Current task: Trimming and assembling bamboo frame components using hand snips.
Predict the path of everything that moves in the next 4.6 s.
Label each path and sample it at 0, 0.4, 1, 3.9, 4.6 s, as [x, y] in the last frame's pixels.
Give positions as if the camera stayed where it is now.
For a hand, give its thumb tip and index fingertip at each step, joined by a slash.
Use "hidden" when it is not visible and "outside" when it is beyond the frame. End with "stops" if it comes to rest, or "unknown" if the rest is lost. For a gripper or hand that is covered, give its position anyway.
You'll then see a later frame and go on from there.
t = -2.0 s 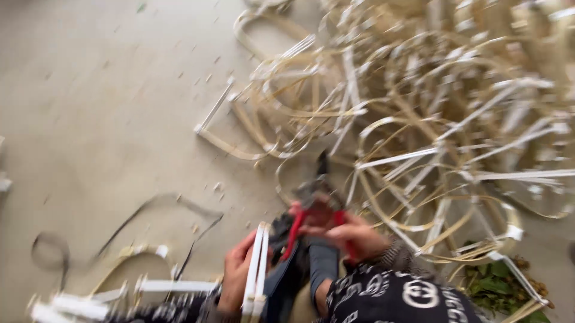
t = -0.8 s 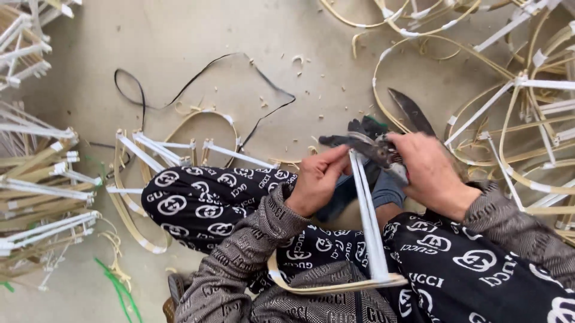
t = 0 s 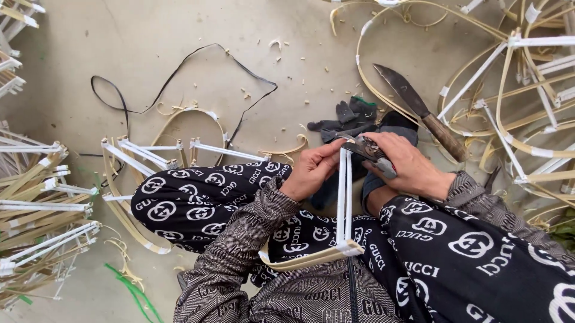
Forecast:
red-handled snips: [368, 151] [391, 131] [390, 117] hidden [411, 100]
U-shaped bamboo frame with white crossbars: [328, 220] [313, 188] [362, 204] hidden hidden
U-shaped bamboo frame with white crossbars: hidden hidden hidden [223, 120] [209, 78]
left hand: [339, 154]/[350, 137] [295, 128]/[304, 109] [359, 148]/[362, 119] [253, 176]/[227, 162] [61, 99]/[59, 102]
right hand: [369, 167]/[367, 136] [377, 141]/[385, 137] [366, 151]/[364, 128] [366, 34]/[355, 28] [393, 114]/[385, 99]

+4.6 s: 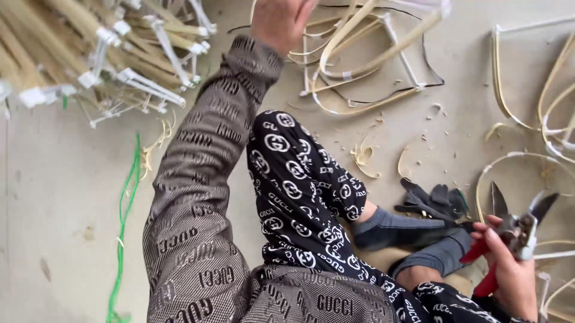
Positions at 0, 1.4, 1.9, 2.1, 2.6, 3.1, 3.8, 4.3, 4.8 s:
red-handled snips: [514, 238] outside [559, 253] outside [550, 267] [531, 265] outside [566, 262] [552, 270]
U-shaped bamboo frame with white crossbars: [377, 31] [490, 225] [415, 224] [396, 253] [400, 264] [398, 268] [462, 226] [424, 258] [390, 206]
left hand: [314, 6]/[304, 5] [454, 228]/[474, 230] [468, 216]/[489, 191] [453, 216]/[471, 207] [452, 223]/[469, 220] [454, 231]/[472, 224] [455, 185]/[474, 157] [483, 243]/[496, 237] [462, 204]/[470, 198]
right hand: [491, 234]/[490, 219] [504, 238]/[511, 223] [475, 248]/[484, 233] [552, 262]/outside [496, 269]/[530, 249] [470, 285]/[501, 243] [496, 266]/[498, 243] [470, 253]/[471, 241] [484, 268]/[505, 254]

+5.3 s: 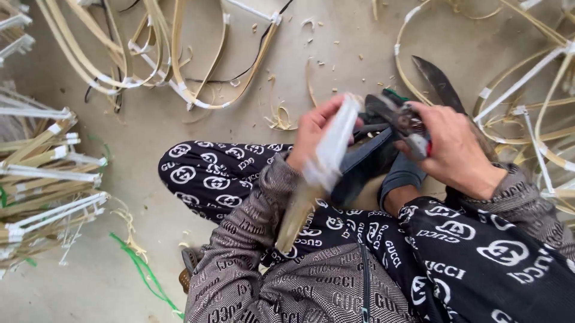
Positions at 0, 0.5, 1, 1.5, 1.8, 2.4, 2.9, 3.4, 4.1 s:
red-handled snips: [404, 123] [416, 140] [418, 147] stops
U-shaped bamboo frame with white crossbars: [319, 166] [306, 143] [348, 146] [390, 84] [412, 98] [401, 95] [371, 88] [364, 104] [358, 132]
left hand: [347, 118]/[352, 99] [310, 82]/[320, 71] [338, 66]/[368, 53] [337, 137]/[358, 111] [345, 172]/[368, 150] [315, 166]/[334, 156] [301, 126]/[303, 97] [320, 139]/[316, 101] [324, 90]/[321, 82]
right hand: [400, 151]/[407, 106] [418, 158]/[424, 120] [366, 155]/[354, 145] [408, 119]/[398, 112] [412, 122]/[401, 104] [423, 123]/[417, 98] [431, 153]/[445, 124] [418, 176]/[426, 142] [401, 211]/[390, 191]

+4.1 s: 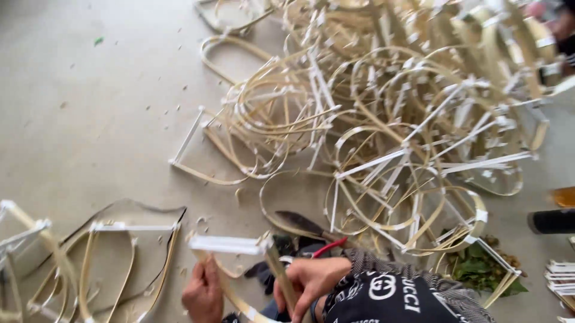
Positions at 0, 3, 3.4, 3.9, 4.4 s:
U-shaped bamboo frame with white crossbars: [126, 274] [274, 257] [271, 236] [266, 247] [268, 249]
right hand: [296, 316]/[284, 306] [279, 230]/[267, 236] [301, 212]/[290, 213] [297, 206]/[284, 192] [293, 212]/[277, 188]

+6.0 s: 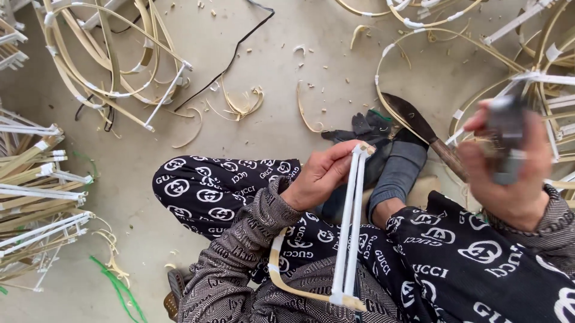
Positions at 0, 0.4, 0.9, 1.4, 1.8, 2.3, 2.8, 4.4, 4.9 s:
red-handled snips: [503, 139] [449, 137] [391, 163] [387, 164] [396, 141] [438, 117] [411, 132] [394, 166] [399, 174]
U-shaped bamboo frame with white crossbars: [328, 238] [332, 234] [335, 236] [346, 229] [328, 206] [356, 136] [340, 152] [279, 161] [372, 113]
left hand: [352, 161]/[367, 147] [353, 160]/[368, 148] [360, 165]/[375, 153] [360, 163]/[373, 153] [336, 145]/[345, 133] [315, 146]/[324, 136] [377, 127]/[382, 108] [277, 109]/[286, 99] [282, 99]/[274, 78]
right hand: [449, 150]/[471, 116] [423, 160]/[429, 120] [405, 185]/[392, 141] [384, 174]/[387, 155] [385, 144]/[390, 136] [405, 125]/[406, 114] [379, 151]/[380, 139] [393, 195]/[401, 147] [414, 138]/[412, 128]

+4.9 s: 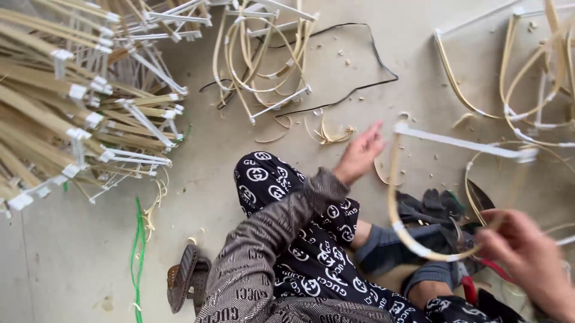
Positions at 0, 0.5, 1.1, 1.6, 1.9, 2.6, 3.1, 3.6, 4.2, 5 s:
red-handled snips: [472, 262] [472, 262] [490, 245] [492, 255] outside [485, 233] [496, 231] [541, 215] outside [508, 242]
U-shaped bamboo frame with white crossbars: [265, 72] [268, 67] [291, 159] [386, 242] [391, 275] [415, 285] [421, 259] [477, 228] [410, 246] [398, 250]
left hand: [381, 139]/[380, 120] [296, 80]/[301, 80] [337, 109]/[343, 93] [417, 218]/[433, 202] [423, 221]/[438, 212] [426, 216]/[439, 205] [417, 194]/[430, 182] [453, 205]/[472, 181] [443, 205]/[461, 188] [431, 208]/[446, 198]
right hand: [491, 231]/[491, 221] [524, 239]/[538, 215] [476, 280]/[500, 244] [480, 278]/[497, 253] [538, 248]/outside [477, 266]/[481, 215] [466, 240]/[477, 223] [482, 219]/[481, 204] [535, 230]/[567, 216] [478, 260]/[511, 230]

